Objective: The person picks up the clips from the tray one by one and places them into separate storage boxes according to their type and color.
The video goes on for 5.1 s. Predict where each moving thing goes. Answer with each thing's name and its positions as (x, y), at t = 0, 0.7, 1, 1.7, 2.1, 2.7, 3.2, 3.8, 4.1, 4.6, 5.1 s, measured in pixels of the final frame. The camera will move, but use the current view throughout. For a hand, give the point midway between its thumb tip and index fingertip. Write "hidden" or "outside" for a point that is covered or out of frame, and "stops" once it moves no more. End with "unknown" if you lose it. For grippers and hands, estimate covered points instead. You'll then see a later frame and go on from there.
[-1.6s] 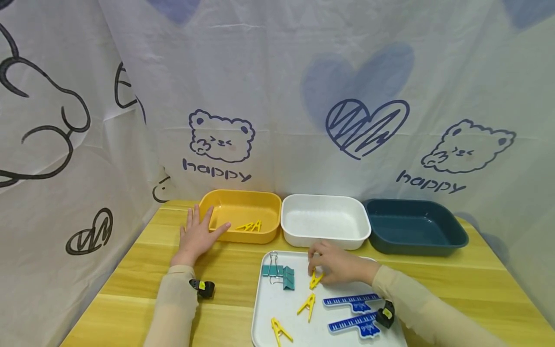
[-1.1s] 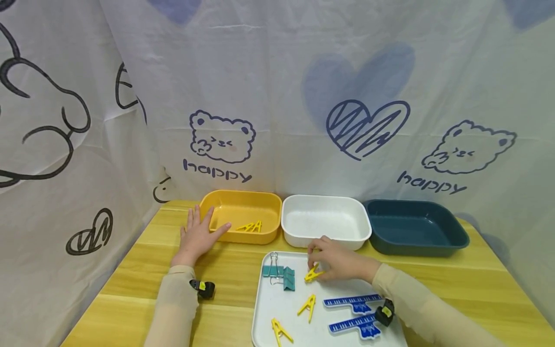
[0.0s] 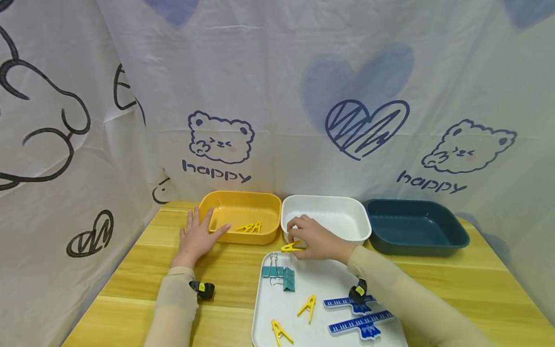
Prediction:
yellow clothespin: (290, 248) (271, 227) (263, 219) (258, 210) (257, 212) (258, 217) stops
right hand: (290, 245) (271, 226) (264, 218) (258, 210) (258, 212) (260, 212) (261, 214) (261, 212) (259, 209) (256, 207) (256, 213)

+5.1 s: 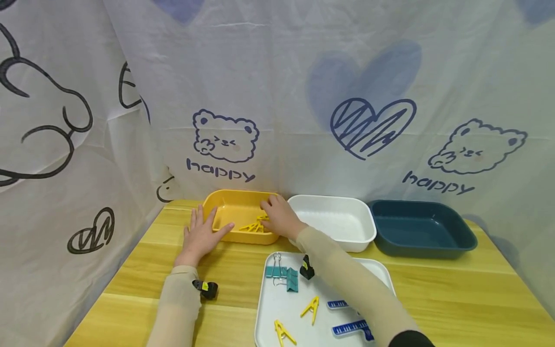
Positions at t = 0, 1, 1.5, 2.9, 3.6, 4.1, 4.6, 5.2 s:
yellow clothespin: (311, 307) (311, 307) (311, 307) (311, 308) (307, 305) (299, 290) (289, 270) (276, 243)
right hand: (260, 212) (270, 228) (281, 241) (307, 302) (303, 299) (295, 285) (286, 266) (274, 240)

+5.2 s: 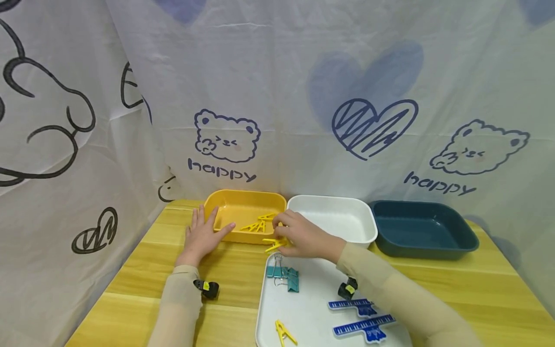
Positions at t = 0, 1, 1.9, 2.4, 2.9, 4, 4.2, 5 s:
yellow clothespin: (277, 244) (262, 215) (246, 213) (244, 217) stops
right hand: (275, 241) (262, 214) (247, 212) (247, 214) (245, 217) (247, 215) stops

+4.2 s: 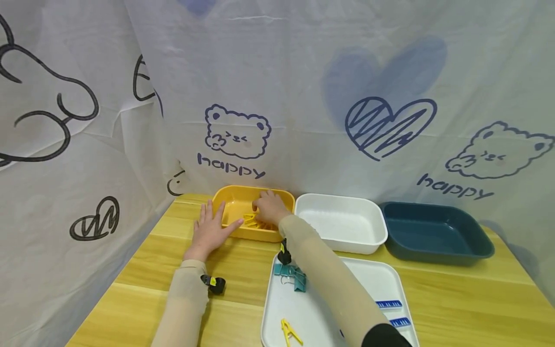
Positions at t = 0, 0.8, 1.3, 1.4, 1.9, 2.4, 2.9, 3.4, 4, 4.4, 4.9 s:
right hand: (255, 212) (258, 212) (265, 217) (267, 219) (277, 224) (284, 241) (282, 271) (282, 309) (282, 320) (282, 320) (283, 315)

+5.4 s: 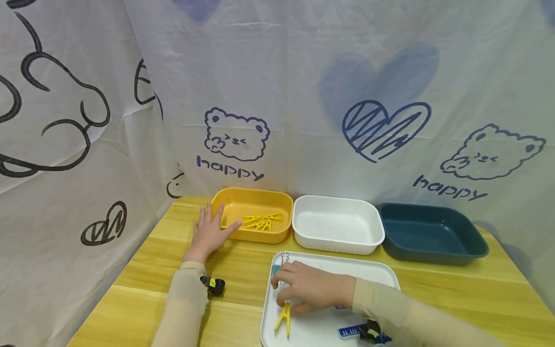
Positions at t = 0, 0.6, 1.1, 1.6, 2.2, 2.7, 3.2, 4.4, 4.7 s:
yellow clothespin: (284, 318) (278, 290) (272, 258) (267, 235) (262, 217) (257, 206) (253, 204) (259, 212) (259, 212)
right hand: (282, 303) (279, 280) (274, 253) (270, 233) (264, 217) (260, 207) (256, 205) (264, 207) (264, 205)

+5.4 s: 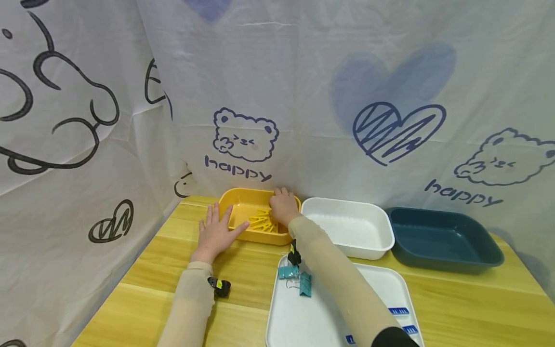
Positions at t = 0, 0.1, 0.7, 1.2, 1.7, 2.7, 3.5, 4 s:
right hand: (270, 207) (270, 207) (269, 207) (271, 208) (272, 212) (288, 219) (325, 230) (343, 252)

